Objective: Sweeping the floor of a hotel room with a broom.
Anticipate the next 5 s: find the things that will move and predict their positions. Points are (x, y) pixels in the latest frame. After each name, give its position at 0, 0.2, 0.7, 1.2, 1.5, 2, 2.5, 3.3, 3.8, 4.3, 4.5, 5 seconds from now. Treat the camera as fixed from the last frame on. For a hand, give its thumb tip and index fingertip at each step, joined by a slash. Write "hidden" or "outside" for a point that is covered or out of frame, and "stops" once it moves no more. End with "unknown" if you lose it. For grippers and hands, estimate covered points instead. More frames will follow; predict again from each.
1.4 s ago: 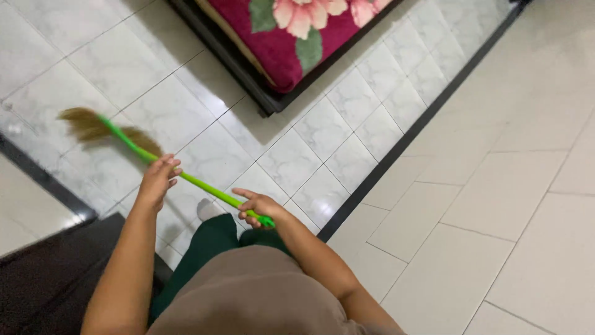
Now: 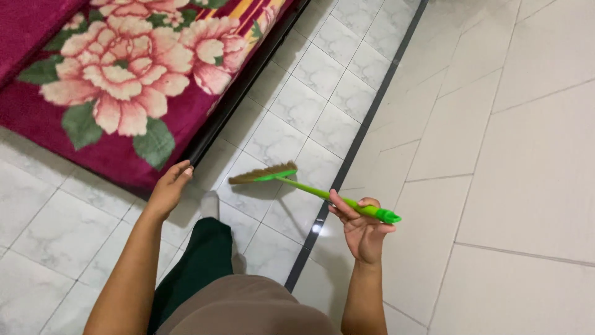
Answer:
green broom with brown bristles: (311, 190) (312, 150) (374, 68) outside outside outside outside outside outside outside outside outside
left hand: (189, 170)/(188, 161) (190, 132)/(189, 126) (231, 23)/(229, 23) outside outside outside outside outside outside outside outside outside
right hand: (394, 229)/(361, 205) (359, 158)/(367, 155) (393, 74)/(399, 77) outside outside outside outside outside outside outside outside outside

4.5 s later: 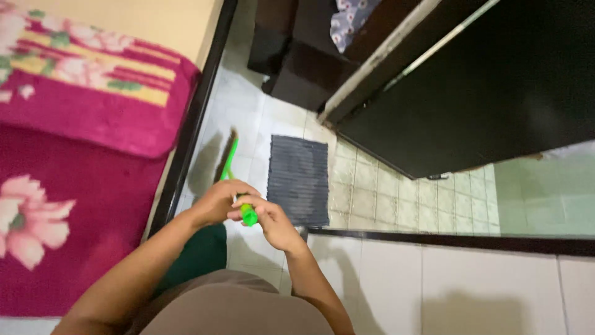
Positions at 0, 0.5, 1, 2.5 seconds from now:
green broom with brown bristles: (233, 182) (243, 76) outside outside
left hand: (244, 210)/(256, 199) (253, 93)/(265, 90) (256, 20)/(262, 4) outside
right hand: (258, 204)/(233, 202) (245, 75)/(245, 66) (256, 22)/(251, 5) outside

